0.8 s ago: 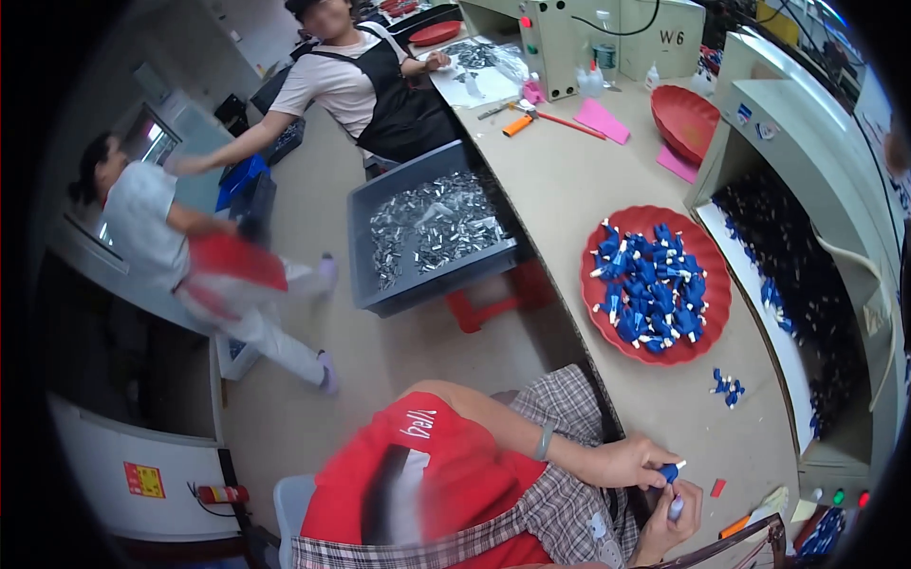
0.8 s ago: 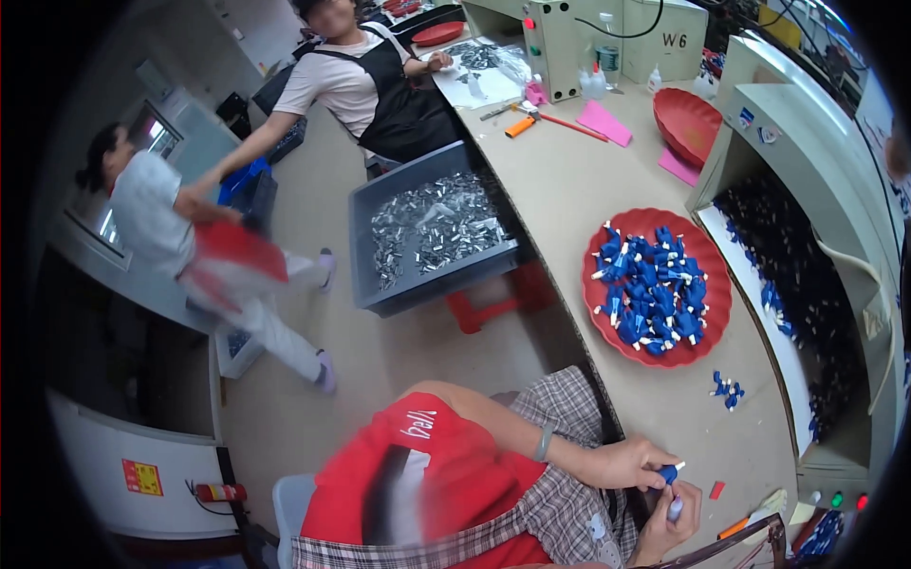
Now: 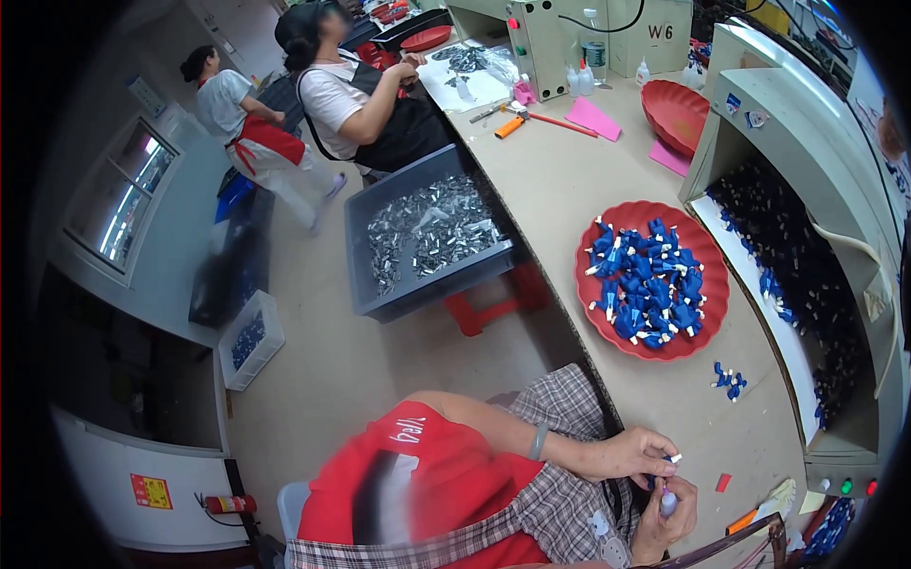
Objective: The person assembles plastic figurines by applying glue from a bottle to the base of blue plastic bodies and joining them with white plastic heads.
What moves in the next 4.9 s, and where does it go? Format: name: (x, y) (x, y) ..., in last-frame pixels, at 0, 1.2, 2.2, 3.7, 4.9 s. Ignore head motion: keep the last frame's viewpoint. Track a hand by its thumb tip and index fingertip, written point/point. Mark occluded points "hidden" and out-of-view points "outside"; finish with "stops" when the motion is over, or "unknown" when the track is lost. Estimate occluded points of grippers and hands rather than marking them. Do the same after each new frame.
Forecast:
small white glue bottle: (668, 502) (715, 499) (707, 497) (703, 491) (696, 483)
blue plastic figurine body: (665, 462) (657, 459) (657, 442) hidden hidden
left hand: (673, 465)/(675, 466) (672, 444)/(674, 454) (660, 410)/(676, 434) (661, 323)/(688, 314) (774, 311)/(786, 302)
right hand: (663, 484)/(671, 483) (708, 477)/(711, 477) (705, 476)/(712, 477) (702, 474)/(708, 476) (695, 466)/(703, 468)

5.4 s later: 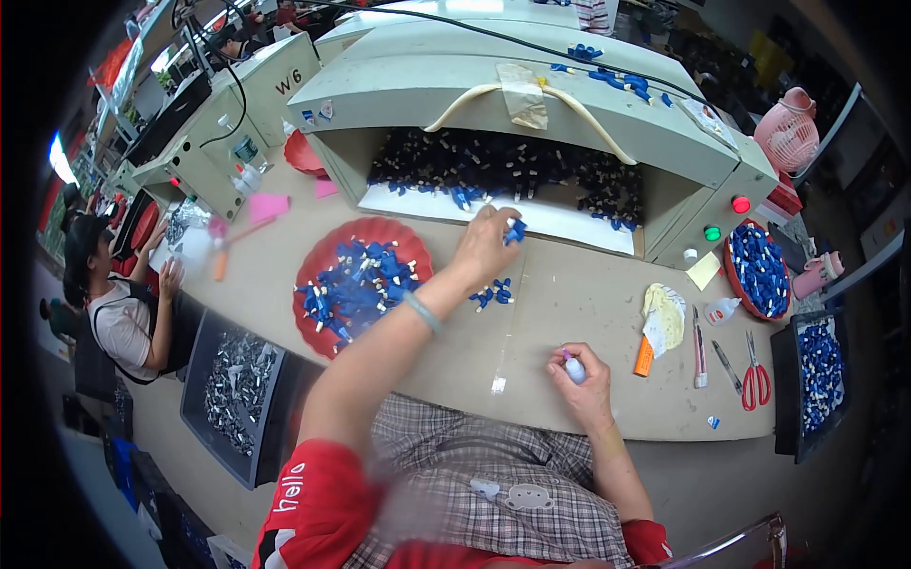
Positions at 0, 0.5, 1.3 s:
small white glue bottle: (574, 368) (587, 371) (600, 370)
blue plastic figurine body: (514, 230) (503, 362) (498, 382)
left hand: (508, 241)/(511, 214) (501, 369)/(515, 348) (499, 378)/(512, 366)
right hand: (551, 366)/(560, 354) (577, 373)/(578, 356) (597, 367)/(610, 342)

